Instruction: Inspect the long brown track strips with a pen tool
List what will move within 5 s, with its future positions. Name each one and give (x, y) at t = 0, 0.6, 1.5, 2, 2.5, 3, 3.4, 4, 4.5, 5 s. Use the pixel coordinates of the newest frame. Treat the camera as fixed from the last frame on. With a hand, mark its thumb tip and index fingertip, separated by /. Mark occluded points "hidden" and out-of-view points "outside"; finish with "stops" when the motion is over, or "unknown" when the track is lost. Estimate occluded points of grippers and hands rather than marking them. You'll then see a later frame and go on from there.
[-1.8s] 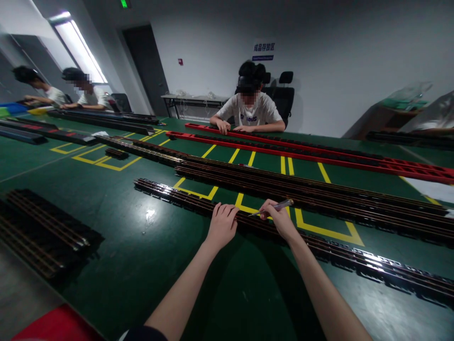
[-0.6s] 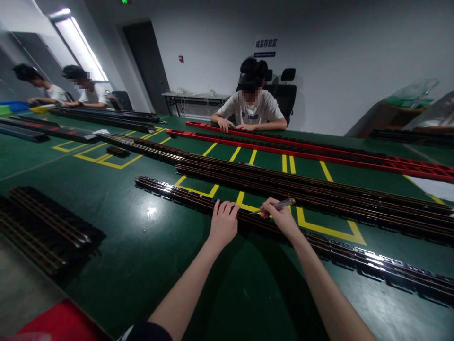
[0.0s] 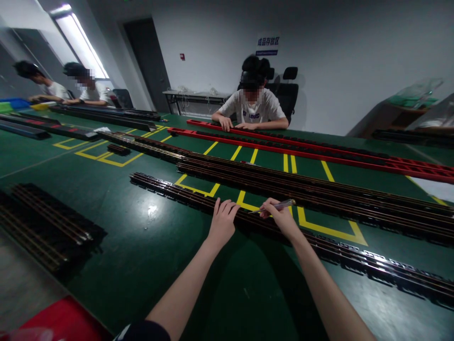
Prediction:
bundle of long brown track strips: (291, 237) (291, 237) (290, 237) (285, 234) (281, 232) (279, 232) (279, 232) (279, 231) (275, 229) (270, 227)
left hand: (229, 215)/(240, 208) (239, 220)/(243, 208) (237, 216)/(242, 207) (231, 213)/(237, 205) (224, 210)/(230, 202) (234, 217)/(240, 205) (240, 217)/(241, 206) (239, 216)/(240, 206) (230, 212)/(237, 204) (223, 210)/(230, 202)
right hand: (261, 203)/(262, 211) (270, 204)/(268, 211) (267, 204)/(267, 211) (262, 202)/(264, 211) (262, 203)/(264, 211) (270, 205)/(269, 211) (270, 204)/(269, 210) (270, 204)/(270, 211) (267, 203)/(267, 210) (263, 204)/(264, 211)

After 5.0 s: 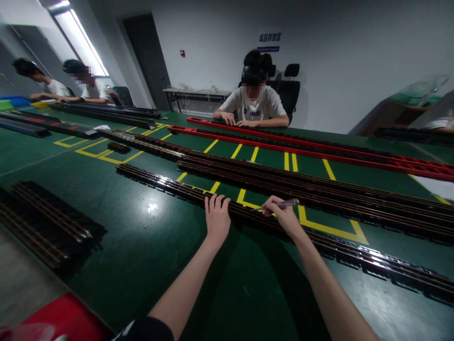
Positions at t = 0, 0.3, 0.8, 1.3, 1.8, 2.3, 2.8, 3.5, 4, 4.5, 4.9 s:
gray pen tool: (282, 205) (285, 203) (285, 204) (284, 204) (285, 203) (284, 204) (284, 203) (284, 203) (285, 203) (292, 204) (293, 203)
bundle of long brown track strips: (271, 225) (270, 225) (272, 226) (272, 226) (275, 225) (273, 224) (272, 224) (271, 223) (270, 223) (270, 223) (263, 217)
left hand: (223, 208)/(231, 200) (225, 210)/(235, 201) (238, 216)/(241, 203) (238, 214)/(241, 205) (237, 214)/(240, 204) (237, 214)/(240, 205) (237, 214)/(241, 205) (236, 214)/(240, 205) (249, 220)/(248, 206) (253, 219)/(250, 209) (250, 215)/(248, 205)
right hand: (264, 202)/(265, 209) (269, 202)/(268, 209) (269, 203)/(268, 209) (268, 203)/(268, 209) (269, 203)/(268, 209) (269, 203)/(268, 209) (268, 203)/(268, 209) (268, 202)/(268, 209) (269, 203)/(269, 209) (276, 202)/(277, 209) (277, 200)/(277, 207)

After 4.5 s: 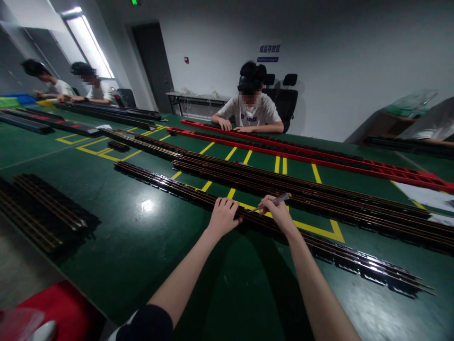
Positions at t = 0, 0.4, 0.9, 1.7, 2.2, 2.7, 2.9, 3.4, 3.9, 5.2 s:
bundle of long brown track strips: (256, 221) (250, 215) (245, 214) (243, 214) (241, 214) (238, 212) (236, 210) stops
left hand: (240, 216)/(238, 207) (238, 213)/(237, 203) (235, 211)/(234, 202) (235, 210)/(235, 202) (235, 210)/(239, 204) (231, 210)/(240, 204) (230, 209)/(239, 204) (227, 209)/(238, 202) (236, 213)/(241, 203) (240, 214)/(241, 204)

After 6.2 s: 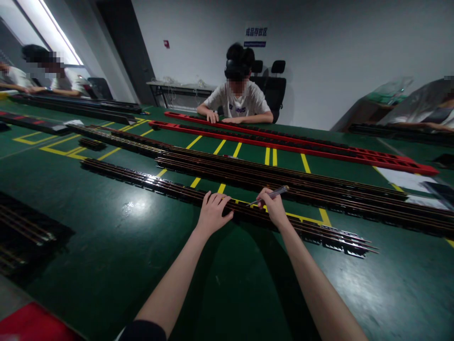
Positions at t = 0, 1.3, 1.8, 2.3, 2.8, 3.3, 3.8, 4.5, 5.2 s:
bundle of long brown track strips: (225, 207) (225, 206) (224, 206) (224, 206) (224, 206) (225, 206) (223, 205) (213, 202) (210, 201)
left hand: (231, 210)/(231, 200) (230, 209)/(231, 200) (231, 209)/(231, 200) (230, 209)/(232, 200) (231, 209)/(231, 200) (231, 209)/(231, 200) (230, 208)/(232, 199) (221, 205)/(229, 198) (218, 205)/(228, 197)

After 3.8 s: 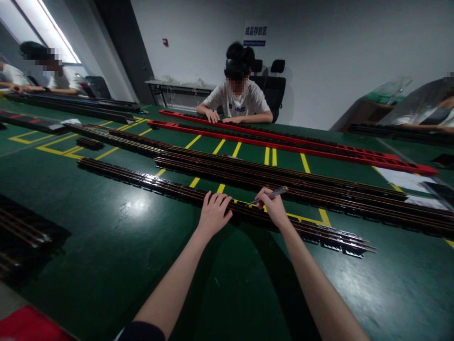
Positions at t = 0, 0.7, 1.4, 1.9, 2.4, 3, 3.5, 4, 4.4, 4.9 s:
bundle of long brown track strips: (222, 206) (212, 202) (210, 201) (209, 201) (209, 201) (205, 199) (201, 198) (198, 198) stops
left hand: (229, 208)/(232, 199) (220, 205)/(228, 198) (217, 205)/(227, 198) (230, 210)/(231, 198) (229, 208)/(231, 199) (225, 206)/(230, 198) (221, 205)/(228, 197) (219, 204)/(225, 197) stops

